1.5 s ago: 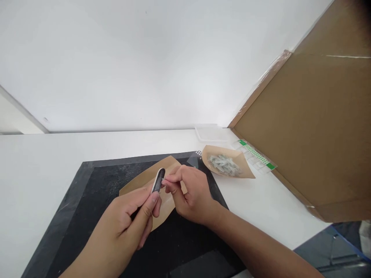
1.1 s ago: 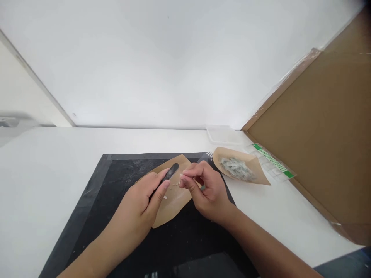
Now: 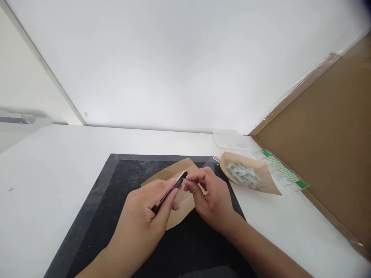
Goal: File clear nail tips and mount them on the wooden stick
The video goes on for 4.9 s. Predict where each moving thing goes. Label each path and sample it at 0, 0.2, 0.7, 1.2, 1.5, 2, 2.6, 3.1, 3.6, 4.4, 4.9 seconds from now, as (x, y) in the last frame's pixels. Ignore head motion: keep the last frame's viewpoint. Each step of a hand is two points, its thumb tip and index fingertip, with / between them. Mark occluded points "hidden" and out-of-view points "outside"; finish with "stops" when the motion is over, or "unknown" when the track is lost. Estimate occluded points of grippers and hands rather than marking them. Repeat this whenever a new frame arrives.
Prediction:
clear nail tip: (185, 181) (184, 180) (184, 180) (184, 184) (182, 183) (180, 183) (182, 176) (182, 175) (183, 175) (180, 184) (179, 187)
left hand: (177, 191)/(186, 189) (178, 191)/(185, 181) (179, 192)/(186, 192) (178, 192)/(185, 198) (175, 193)/(182, 205) (176, 192)/(181, 206) (177, 190)/(177, 207) (174, 189)/(176, 205) (176, 190)/(178, 207) (177, 191)/(178, 208) (176, 191)/(181, 203)
right hand: (189, 180)/(187, 182) (189, 181)/(185, 183) (188, 181)/(186, 182) (187, 184)/(186, 190) (186, 183)/(187, 192) (186, 180)/(187, 191) (186, 178)/(187, 189) (186, 177)/(187, 188) (186, 176)/(188, 187) (185, 180)/(187, 191) (184, 180)/(187, 191)

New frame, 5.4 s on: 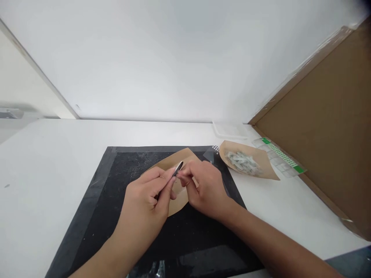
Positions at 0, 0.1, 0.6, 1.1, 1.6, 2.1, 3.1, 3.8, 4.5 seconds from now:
black curved nail file: (166, 184) (168, 183) (175, 172) (175, 173) (168, 178) (157, 176) (152, 169) (165, 173) (173, 185)
clear nail tip: (178, 175) (183, 165) (181, 169) (179, 173) (180, 172) (195, 169) (188, 187) (194, 172) (194, 181)
left hand: (175, 178)/(180, 191) (175, 179)/(182, 187) (173, 179)/(184, 172) (174, 179)/(185, 175) (173, 177)/(182, 166) (167, 172)/(167, 163) (164, 164)/(158, 178) (172, 170)/(170, 164) (180, 180)/(189, 178)
right hand: (184, 168)/(186, 178) (186, 166)/(188, 177) (184, 167)/(187, 177) (183, 169)/(185, 180) (183, 172)/(184, 179) (196, 173)/(199, 169) (194, 186)/(186, 187) (197, 170)/(197, 173) (196, 182)/(206, 188)

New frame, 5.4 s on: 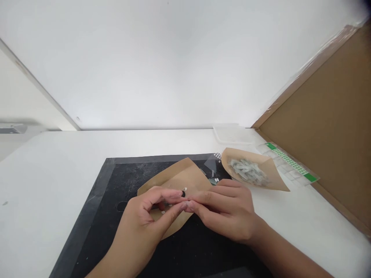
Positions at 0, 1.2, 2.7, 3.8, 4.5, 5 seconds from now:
left hand: (185, 203)/(183, 198) (186, 205)/(176, 193) (186, 206)/(185, 206) (185, 206)/(185, 214) (179, 208)/(188, 204) (180, 206)/(184, 206)
right hand: (193, 198)/(201, 212) (183, 211)/(190, 204) (186, 209)/(192, 206) (192, 203)/(192, 203) (189, 209)/(189, 212) (186, 211)/(191, 210)

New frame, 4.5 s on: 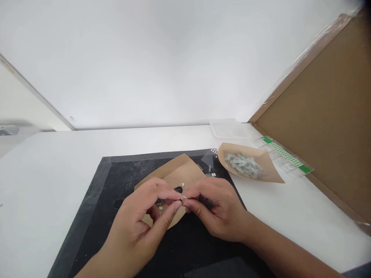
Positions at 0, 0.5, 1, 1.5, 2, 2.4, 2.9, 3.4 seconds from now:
black curved nail file: (159, 199) (159, 198) (160, 196) (157, 198) (157, 199) (154, 199) (155, 195) (141, 169)
clear nail tip: (183, 199) (182, 198) (179, 199) (182, 195) (182, 194) (191, 177) (205, 156) (215, 155)
brown paper tray with a few clippings: (171, 190) (171, 190) (171, 190) (171, 190) (171, 190) (171, 190) (171, 183) (159, 162)
left hand: (175, 203)/(183, 199) (175, 201)/(180, 200) (168, 204)/(177, 203) (164, 194)/(171, 196) (166, 192)/(174, 187) (161, 187)/(160, 192) (174, 217)/(176, 211) (152, 187)/(158, 185)
right hand: (184, 203)/(185, 206) (182, 205)/(187, 204) (180, 208)/(188, 209) (184, 201)/(187, 206) (184, 199)/(188, 205) (193, 184)/(195, 187) (205, 159)/(208, 164) (216, 153)/(223, 165)

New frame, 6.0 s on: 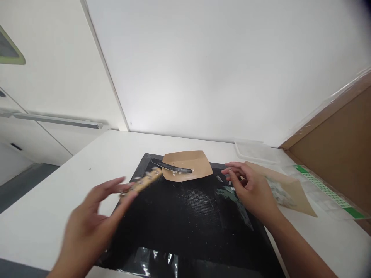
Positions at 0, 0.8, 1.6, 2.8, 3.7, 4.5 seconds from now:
clear nail tip: (227, 175) (219, 182) (217, 182) (215, 183) (213, 186) (210, 189)
wooden stick with metal studs: (141, 184) (204, 206) stops
left hand: (125, 194)/(119, 180) (194, 209)/(198, 204) (192, 205)/(190, 209) (189, 209)/(188, 206) (188, 214)/(189, 207) (188, 208)/(187, 205)
right hand: (228, 171)/(225, 167) (217, 184)/(215, 178) (214, 186)/(213, 178) (214, 189)/(211, 178) (211, 192)/(208, 182) (209, 195)/(206, 184)

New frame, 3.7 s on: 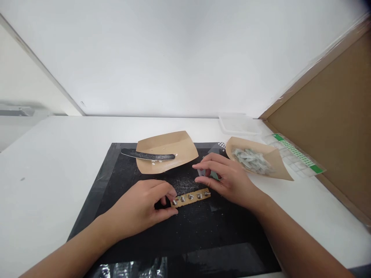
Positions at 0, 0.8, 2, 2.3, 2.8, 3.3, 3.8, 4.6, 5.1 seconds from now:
clear nail tip: (200, 173) (197, 176) (176, 202) stops
wooden stick with metal studs: (191, 198) (191, 197) (185, 200) stops
left hand: (174, 208)/(174, 200) (174, 202)/(172, 199) (178, 224)/(159, 210) (178, 217)/(158, 212) (176, 210)/(158, 209) (173, 208)/(158, 206) (175, 225)/(156, 210) (176, 220)/(158, 211) (176, 213)/(160, 211)
right hand: (198, 180)/(194, 168) (197, 183)/(192, 171) (170, 216)/(171, 195) (171, 210)/(171, 194) (172, 214)/(170, 191) (175, 218)/(181, 202) (175, 209)/(180, 205) (179, 203)/(176, 207) (178, 204)/(178, 208)

